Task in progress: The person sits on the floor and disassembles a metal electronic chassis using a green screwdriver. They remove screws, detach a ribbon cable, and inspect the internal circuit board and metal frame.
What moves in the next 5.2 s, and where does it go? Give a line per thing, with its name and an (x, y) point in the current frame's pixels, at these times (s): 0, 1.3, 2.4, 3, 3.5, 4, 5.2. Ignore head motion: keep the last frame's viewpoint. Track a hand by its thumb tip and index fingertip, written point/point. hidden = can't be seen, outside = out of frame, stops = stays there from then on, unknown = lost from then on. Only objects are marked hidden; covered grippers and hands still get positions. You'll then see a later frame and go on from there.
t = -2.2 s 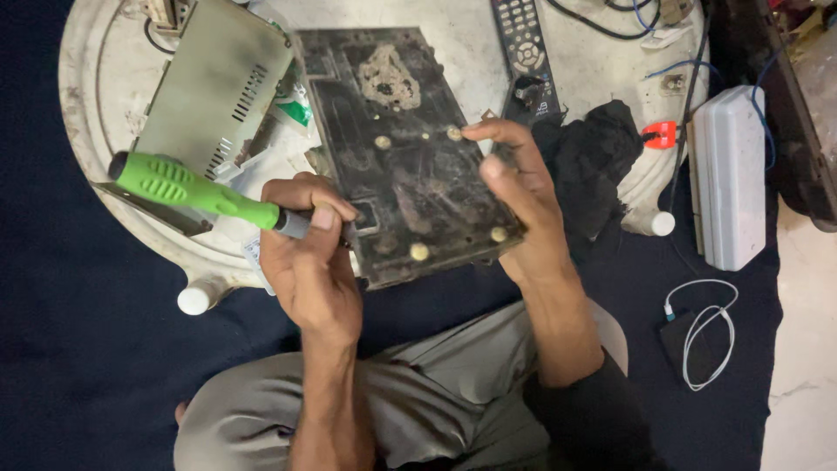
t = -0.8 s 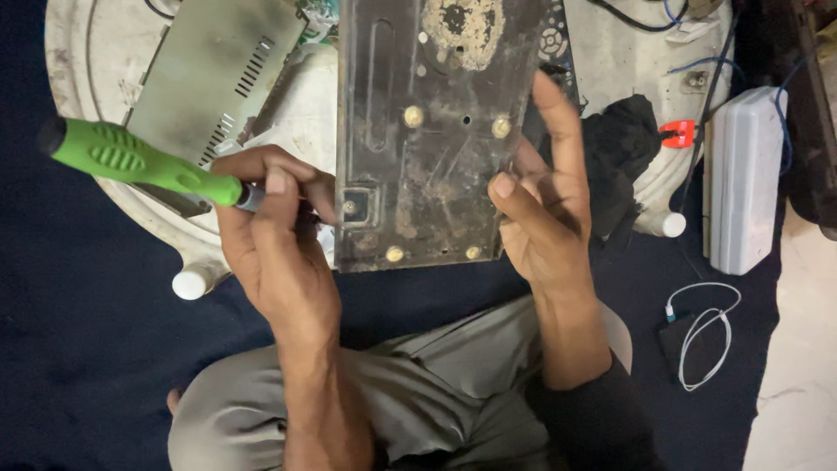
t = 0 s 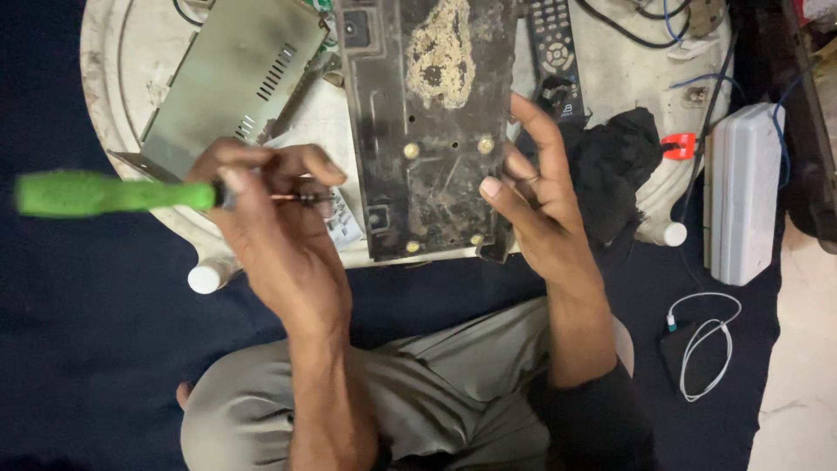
green screwdriver: (177, 196) (318, 156) (328, 149) (365, 154) (411, 175) (418, 175) (403, 183)
dark metal chassis base plate: (432, 118) (412, 152) (414, 124) (413, 134) (427, 137) (425, 138) (424, 149)
left hand: (227, 175)/(258, 165) (368, 147)/(383, 127) (378, 150)/(382, 140) (402, 175)/(385, 170) (419, 202)/(405, 187) (418, 200)/(408, 180) (412, 199)/(392, 175)
right hand: (486, 185)/(513, 97) (459, 171)/(436, 149) (424, 184)/(464, 101) (423, 192)/(438, 131) (426, 203)/(423, 180) (421, 204)/(418, 186) (420, 209)/(412, 191)

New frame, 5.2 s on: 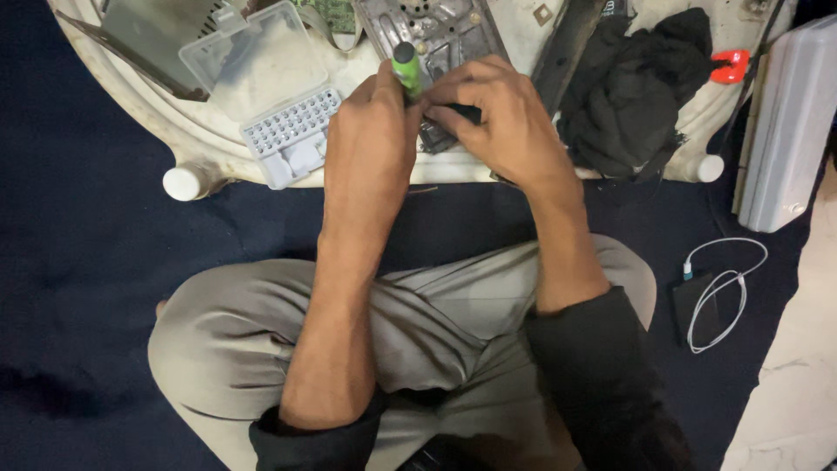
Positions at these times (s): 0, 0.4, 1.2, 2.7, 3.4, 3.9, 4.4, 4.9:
green screwdriver: (409, 79) (370, 68) (366, 63) (427, 76) (438, 98) stops
dark metal chassis base plate: (438, 33) (439, 49) (438, 52) (452, 54) (460, 69) stops
left hand: (419, 101)/(396, 66) (408, 98)/(390, 85) (403, 98)/(379, 69) (426, 105)/(404, 84) (444, 110)/(435, 76) (446, 111)/(421, 93) (429, 111)/(417, 97) (421, 110)/(415, 79)
right hand: (428, 114)/(420, 91) (425, 104)/(406, 78) (437, 112)/(411, 89) (437, 121)/(438, 88) (439, 115)/(438, 89) unknown

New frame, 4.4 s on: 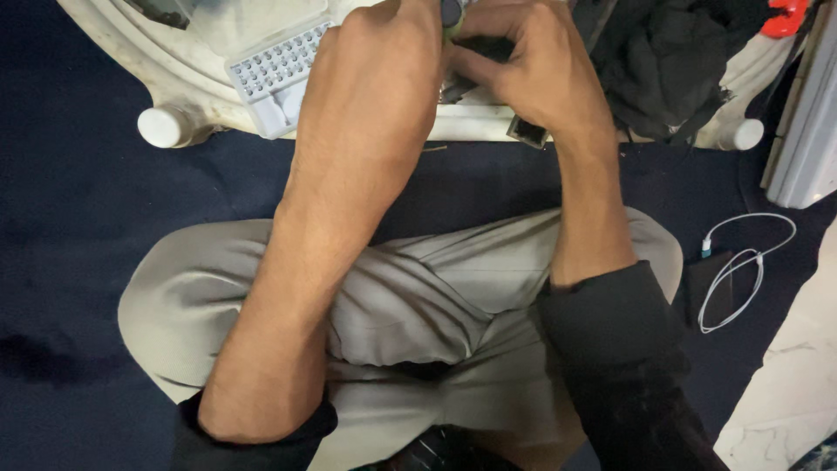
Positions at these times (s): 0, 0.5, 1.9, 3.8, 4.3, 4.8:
green screwdriver: (449, 21) (445, 28) (436, 26) hidden (421, 18) (418, 18)
left hand: (434, 43)/(421, 23) (425, 42)/outside (457, 40)/outside unknown

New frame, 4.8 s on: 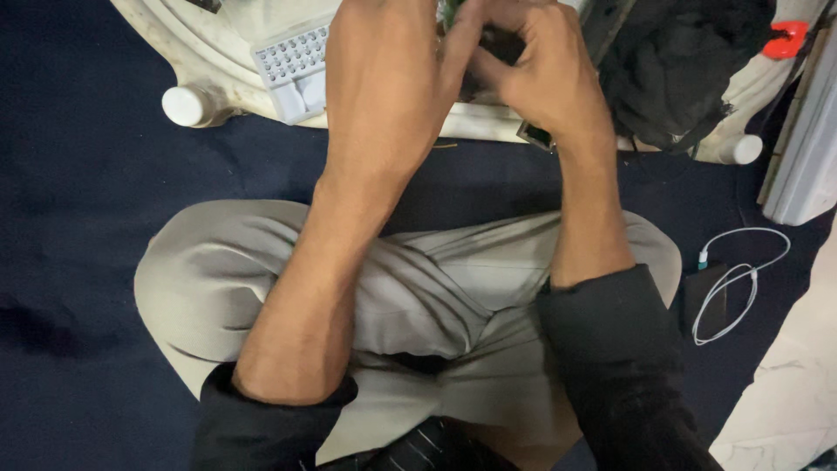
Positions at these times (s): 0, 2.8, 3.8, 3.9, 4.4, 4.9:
green screwdriver: (451, 16) hidden outside outside outside (477, 88)
left hand: (477, 3)/(443, 2) (429, 78)/(422, 68) (420, 8)/(430, 4) (428, 1)/(444, 2) outside/(441, 9) (455, 107)/(447, 91)
right hand: (449, 38)/outside outside (425, 31)/(426, 17) (433, 35)/(429, 18) (447, 48)/(436, 25) (524, 28)/(508, 18)

